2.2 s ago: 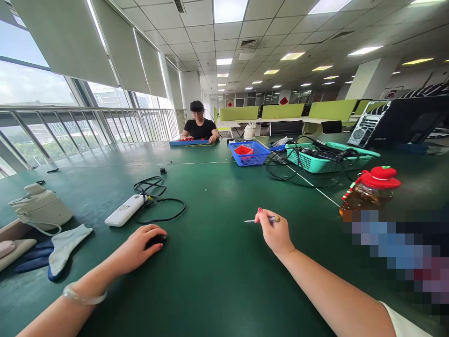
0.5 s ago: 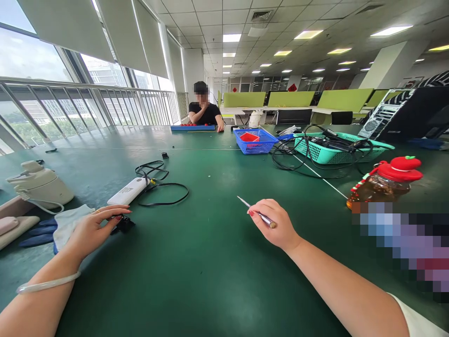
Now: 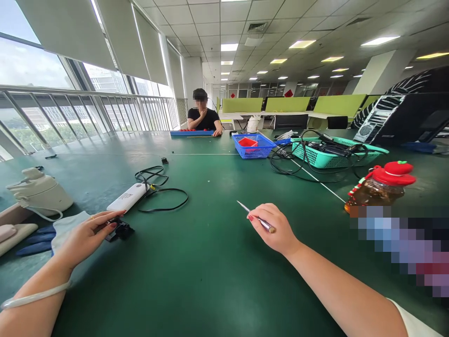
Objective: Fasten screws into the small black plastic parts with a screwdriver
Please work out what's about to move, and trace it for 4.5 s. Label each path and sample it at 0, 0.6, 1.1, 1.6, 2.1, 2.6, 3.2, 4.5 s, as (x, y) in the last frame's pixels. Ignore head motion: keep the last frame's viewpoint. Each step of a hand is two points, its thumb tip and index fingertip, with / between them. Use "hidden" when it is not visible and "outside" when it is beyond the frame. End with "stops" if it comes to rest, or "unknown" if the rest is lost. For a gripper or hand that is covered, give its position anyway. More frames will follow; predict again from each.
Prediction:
black plastic block part: (121, 230) (120, 227) (118, 227) (120, 228) (125, 229) (124, 228) (129, 227) (196, 224)
left hand: (116, 221)/(121, 212) (127, 225)/(128, 219) (126, 225)/(126, 220) (130, 228)/(130, 221) (131, 226)/(132, 221) (120, 228)/(121, 220) (129, 232)/(133, 217) (196, 227)/(202, 216)

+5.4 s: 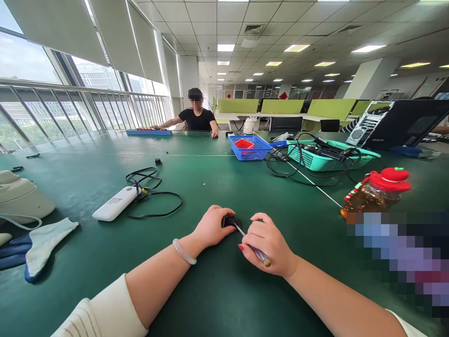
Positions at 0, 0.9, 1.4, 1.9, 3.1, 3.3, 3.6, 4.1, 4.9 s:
small silver screwdriver: (253, 246) (246, 253) stops
right hand: (242, 242)/(246, 250) (230, 259)/(241, 254) (230, 261)/(242, 257) (233, 253)/(242, 256) (235, 252)/(242, 256) (234, 252)/(242, 255) (235, 252)/(242, 255) (234, 251)/(242, 255) (235, 248)/(241, 253)

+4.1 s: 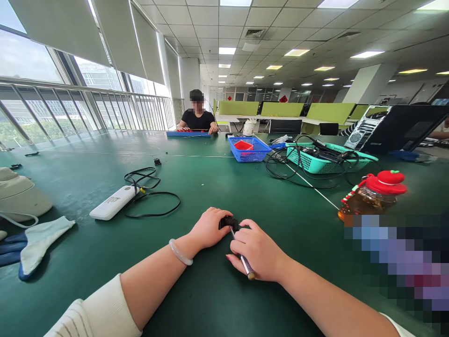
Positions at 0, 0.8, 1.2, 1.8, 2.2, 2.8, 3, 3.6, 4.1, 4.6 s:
right hand: (231, 252)/(238, 256) (232, 249)/(237, 254) (232, 248)/(238, 254) (232, 248)/(238, 254) (232, 248)/(239, 254) (232, 248)/(239, 254) (232, 247)/(238, 254) (232, 247)/(238, 254) (232, 248)/(238, 254) (234, 243)/(239, 252)

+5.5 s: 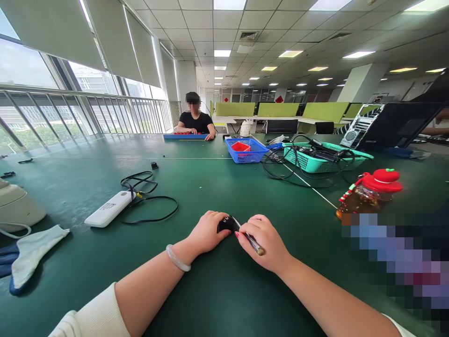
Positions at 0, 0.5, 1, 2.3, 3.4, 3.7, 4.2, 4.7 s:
small silver screwdriver: (249, 238) (248, 249) (253, 236) (258, 223) (257, 227) (248, 240) (244, 245) (254, 238)
right hand: (240, 231)/(243, 239) (238, 243)/(242, 253) (243, 230)/(245, 239) (249, 213)/(250, 229) (249, 216)/(250, 231) (239, 233)/(243, 245) (236, 241)/(237, 250) (244, 233)/(244, 242)

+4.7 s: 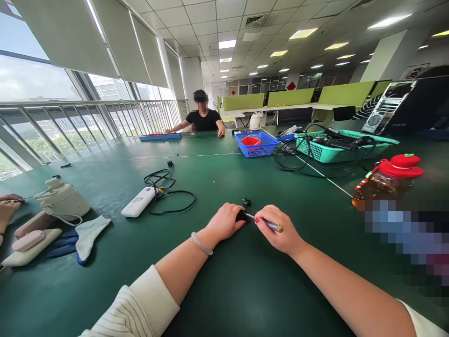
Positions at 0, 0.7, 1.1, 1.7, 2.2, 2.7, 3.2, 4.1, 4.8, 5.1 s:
small silver screwdriver: (265, 222) (265, 219) (261, 209) (260, 210) (257, 216) (265, 208) (265, 209) (263, 210) stops
black plastic block part: (241, 216) (241, 211) (239, 215) (239, 213) (233, 211) (238, 217) (193, 236) hidden (126, 240) (127, 238)
flat black plastic piece: hidden hidden (229, 204) (211, 206) (211, 206) (213, 211) hidden hidden hidden hidden
left hand: (245, 222)/(244, 211) (241, 214)/(246, 205) (228, 208)/(235, 202) (244, 217)/(245, 205) (235, 214)/(235, 202) (242, 220)/(243, 214) (197, 237)/(201, 231) unknown
right hand: (256, 218)/(256, 225) (258, 215)/(258, 221) (258, 209)/(254, 206) (256, 211)/(251, 207) (253, 215)/(247, 214) (261, 207)/(255, 207) (260, 209)/(254, 208) stops

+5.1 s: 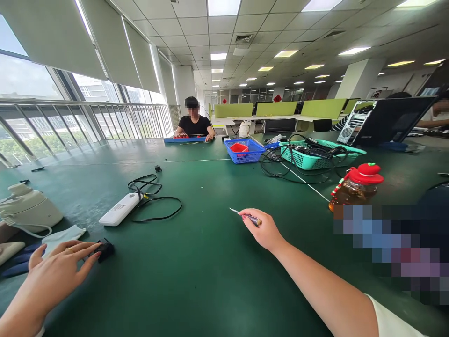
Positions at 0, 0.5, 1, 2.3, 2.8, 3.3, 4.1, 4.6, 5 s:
small silver screwdriver: (248, 217) (247, 217) (247, 217) (246, 217) (243, 219) (248, 217) (241, 241) (237, 246) (240, 240)
black plastic block part: (105, 250) (106, 251) (106, 251) hidden (175, 251) (229, 220) stops
left hand: (96, 254)/(100, 245) (93, 249)/(105, 233) (88, 243)/(92, 229) unknown
right hand: (244, 217)/(239, 217) (244, 217)/(239, 217) (244, 218)/(238, 217) (243, 218)/(238, 218) (241, 221)/(235, 220) (243, 217)/(240, 217) (231, 237)/(236, 243) (228, 245)/(234, 248) (231, 236)/(236, 242)

